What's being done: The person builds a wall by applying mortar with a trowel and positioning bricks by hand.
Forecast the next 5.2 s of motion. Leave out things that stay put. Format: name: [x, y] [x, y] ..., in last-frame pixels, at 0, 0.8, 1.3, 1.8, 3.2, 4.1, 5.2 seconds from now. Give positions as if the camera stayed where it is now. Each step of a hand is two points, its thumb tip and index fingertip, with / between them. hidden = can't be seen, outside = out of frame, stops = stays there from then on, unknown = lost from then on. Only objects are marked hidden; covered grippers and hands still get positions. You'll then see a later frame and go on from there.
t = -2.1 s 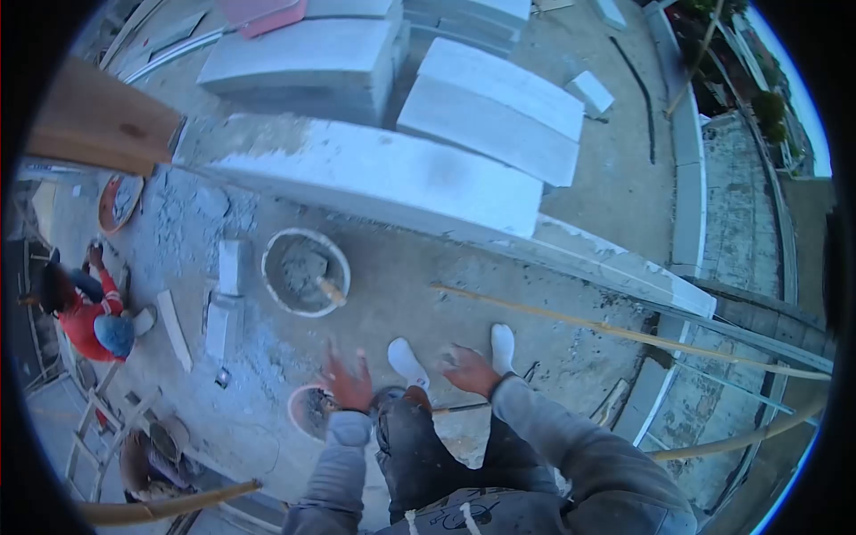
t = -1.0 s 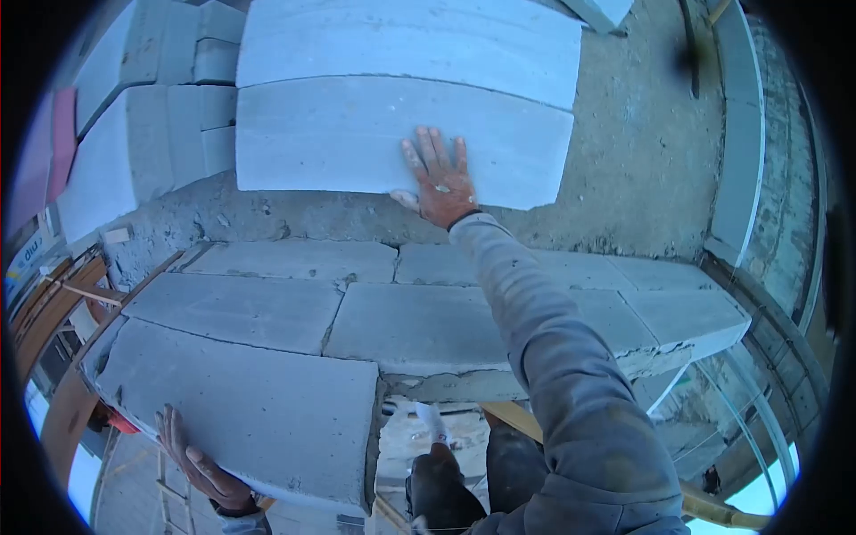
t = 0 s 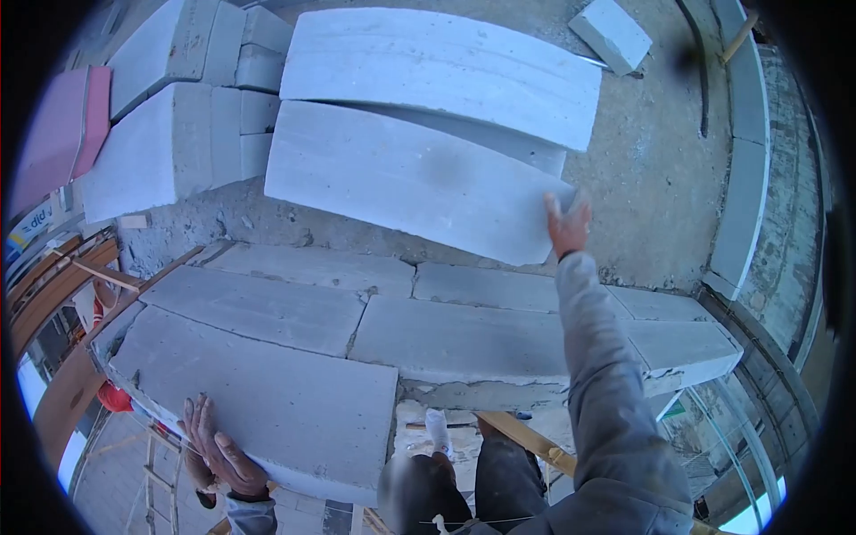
long white concrete block: [417, 178] [411, 193] [420, 197] [434, 166] [407, 315] [547, 457] [515, 465]
right hand: [547, 202]/[580, 197] [563, 229]/[547, 225] [584, 221]/[561, 234] [589, 176]/[573, 199] [524, 405]/[517, 338] [580, 508]/[587, 511] [549, 500]/[550, 508]

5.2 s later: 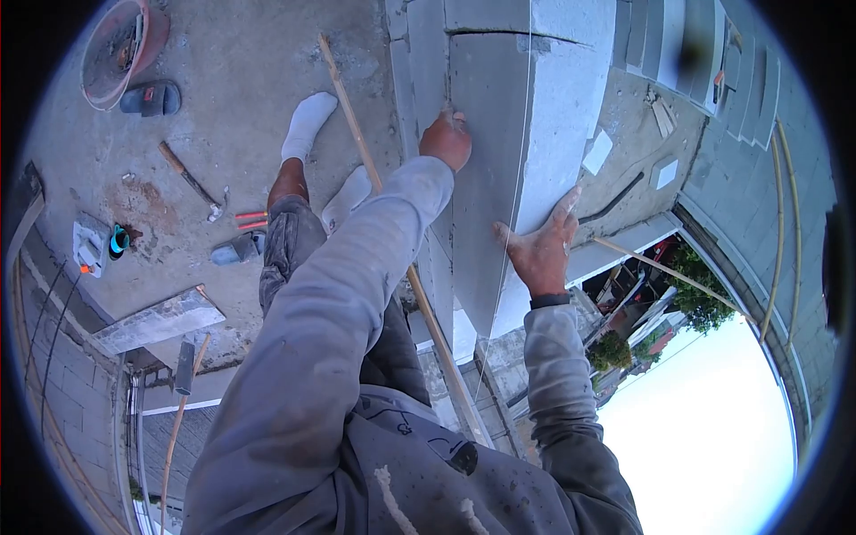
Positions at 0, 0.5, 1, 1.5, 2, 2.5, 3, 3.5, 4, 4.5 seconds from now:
long white concrete block: [522, 160] [517, 163] [522, 159] [525, 165] [527, 171] [551, 199] [530, 238] [508, 266] [494, 262] [487, 259]
left hand: [460, 116]/[448, 107] [461, 109]/[452, 107] [457, 108]/[450, 107] [453, 107]/[455, 105] [461, 110]/[463, 107] [457, 81]/[437, 82] [558, 86]/[519, 63] [541, 65]/[507, 47] [549, 71]/[520, 47] [548, 68]/[525, 46]
right hand: [502, 230]/[584, 197] [534, 225]/[583, 186] [555, 172]/[573, 156] [554, 174]/[573, 158] [556, 175]/[571, 157] [596, 221]/[603, 208] [394, 379]/[389, 373] [460, 310]/[498, 311] [455, 295]/[496, 289] [463, 292]/[497, 290]

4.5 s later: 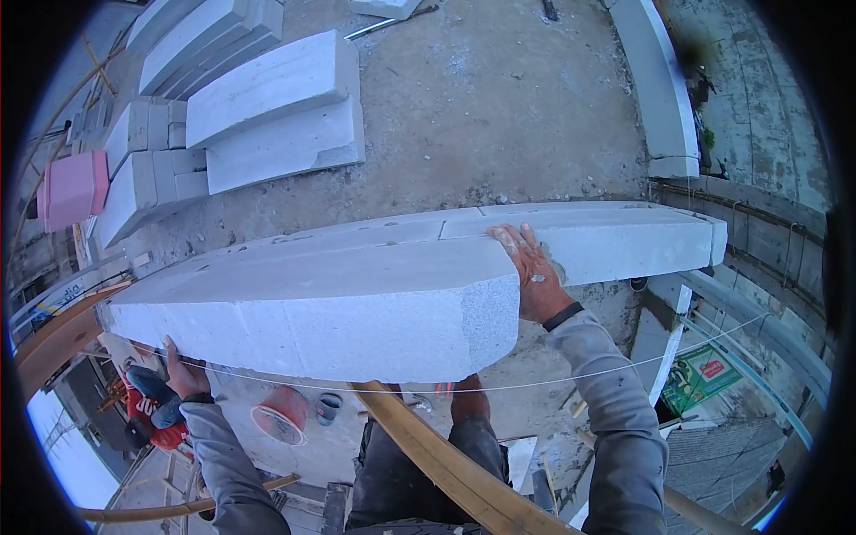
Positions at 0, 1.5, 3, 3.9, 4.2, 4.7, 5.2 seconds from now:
long white concrete block: [350, 318] [297, 215] stops
claw hammer with wooden handle: [405, 403] [405, 403] [405, 403] [405, 403] [405, 403] [465, 403] [516, 470]
left hand: [167, 342]/[176, 331] [170, 338]/[188, 347] [152, 325]/[142, 306] [139, 304]/[134, 287] [129, 296]/[125, 274] [166, 340]/[149, 316] [165, 345]/[156, 327]
right hand: [491, 294]/[498, 234] [499, 362]/[532, 339] [443, 375]/[450, 376] [472, 389]/[476, 390] [418, 416]/[418, 422] [470, 411]/[480, 409] [482, 486]/[488, 478]

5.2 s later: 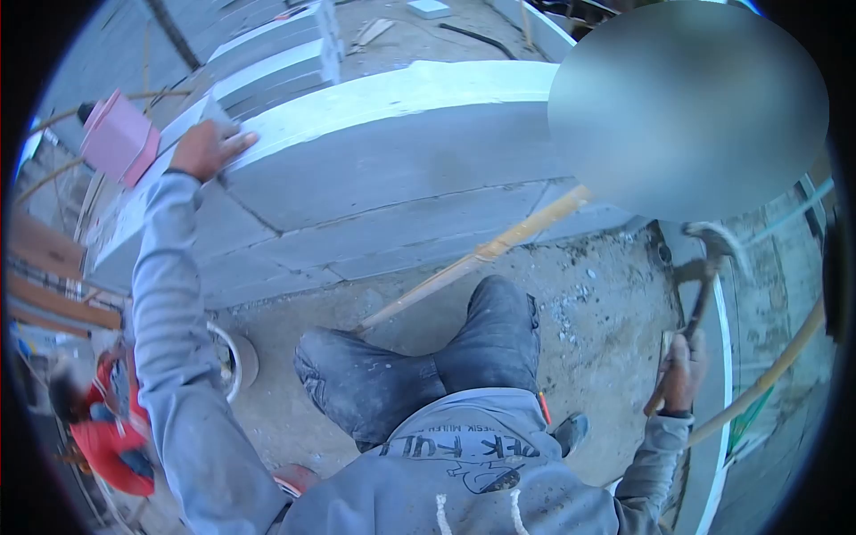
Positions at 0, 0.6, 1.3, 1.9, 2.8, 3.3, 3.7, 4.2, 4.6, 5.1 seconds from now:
claw hammer with wooden handle: [695, 314] [631, 88] [572, 64] [501, 122] [670, 253] [640, 233] [637, 230] [771, 208] [465, 76] [445, 93]
left hand: [252, 134]/[234, 140] [250, 139]/[229, 135] [252, 137]/[232, 134] [252, 138]/[228, 139] [254, 136]/[238, 132] [253, 137]/[236, 139] [250, 139]/[231, 138] [248, 140]/[232, 135] [239, 138]/[232, 139] [236, 125]/[235, 130]
right hand: [686, 332]/[682, 330] [595, 13]/[593, 55] [547, 32]/[547, 57] [514, 122]/[525, 119] [681, 247]/[662, 254] [648, 214]/[635, 233] [649, 218]/[636, 237] unknown

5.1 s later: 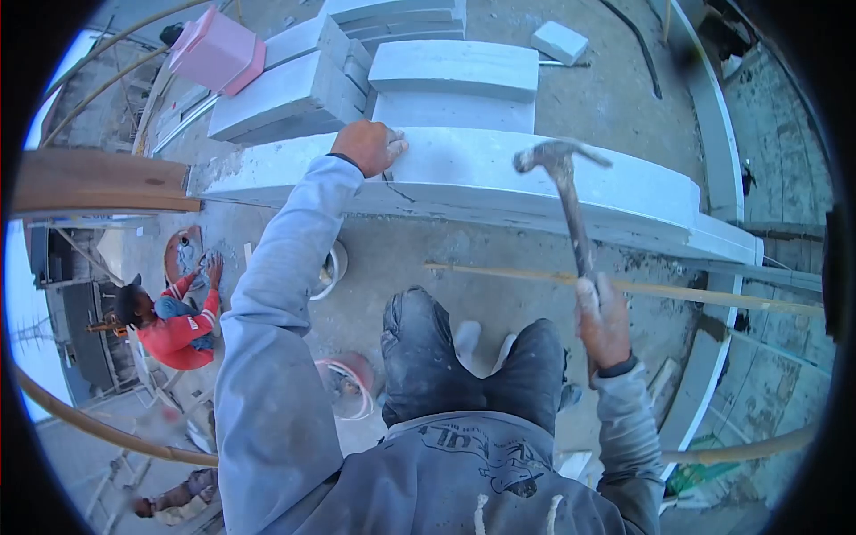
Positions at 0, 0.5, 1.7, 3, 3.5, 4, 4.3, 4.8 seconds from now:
claw hammer with wooden handle: [582, 254] [471, 310] [442, 98] [420, 67] [425, 71] [417, 90] [419, 113] [461, 61]
left hand: [407, 144]/[399, 136] [377, 137]/[386, 116] [385, 136]/[396, 126] unknown
right hand: [583, 284]/[593, 295] [461, 322]/[459, 353] [447, 95]/[456, 103] [422, 69]/[429, 77] [430, 75]/[434, 79] [424, 92]/[429, 98] [428, 111]/[434, 118] [427, 70]/[447, 82]

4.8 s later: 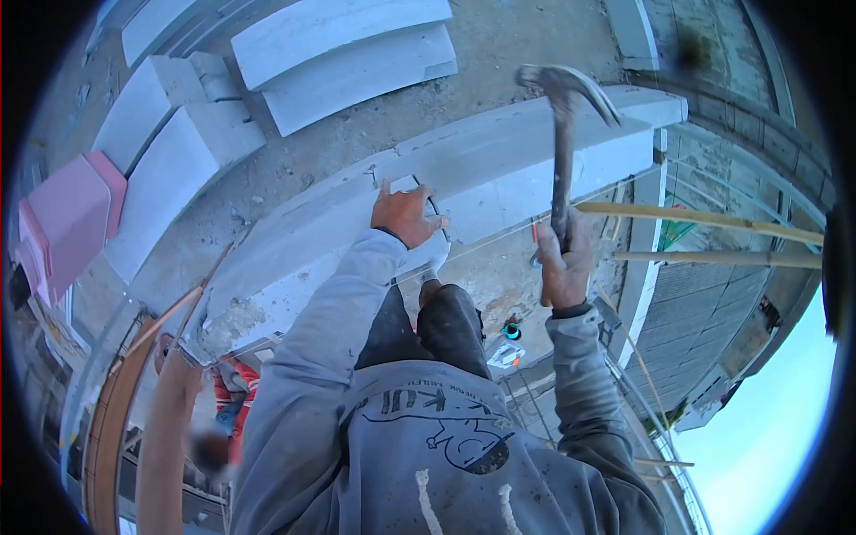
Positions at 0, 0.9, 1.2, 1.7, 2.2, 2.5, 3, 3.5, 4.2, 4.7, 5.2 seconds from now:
claw hammer with wooden handle: [559, 194] [578, 246] [590, 229] [632, 250] [601, 270] [651, 252] [638, 202] [649, 202] [643, 233] [568, 323] hidden
left hand: [446, 222]/[430, 194] [456, 213]/[439, 191] [454, 211]/[437, 191] [457, 212]/[440, 194] [480, 208]/[456, 182] [610, 177]/[595, 144] [608, 157]/[582, 131] [605, 158]/[579, 136] [611, 160]/[587, 138] [605, 174]/[588, 146] [448, 332]/[442, 328]
right hand: [543, 222]/[549, 215] [568, 274]/[543, 276] [587, 251]/[565, 251] [618, 263]/[597, 254] [597, 296]/[578, 287] [647, 276]/[633, 273] [634, 224]/[623, 224] [650, 224]/[632, 223] [645, 259]/[629, 260] [565, 336]/[562, 341] [550, 360]/[551, 359]

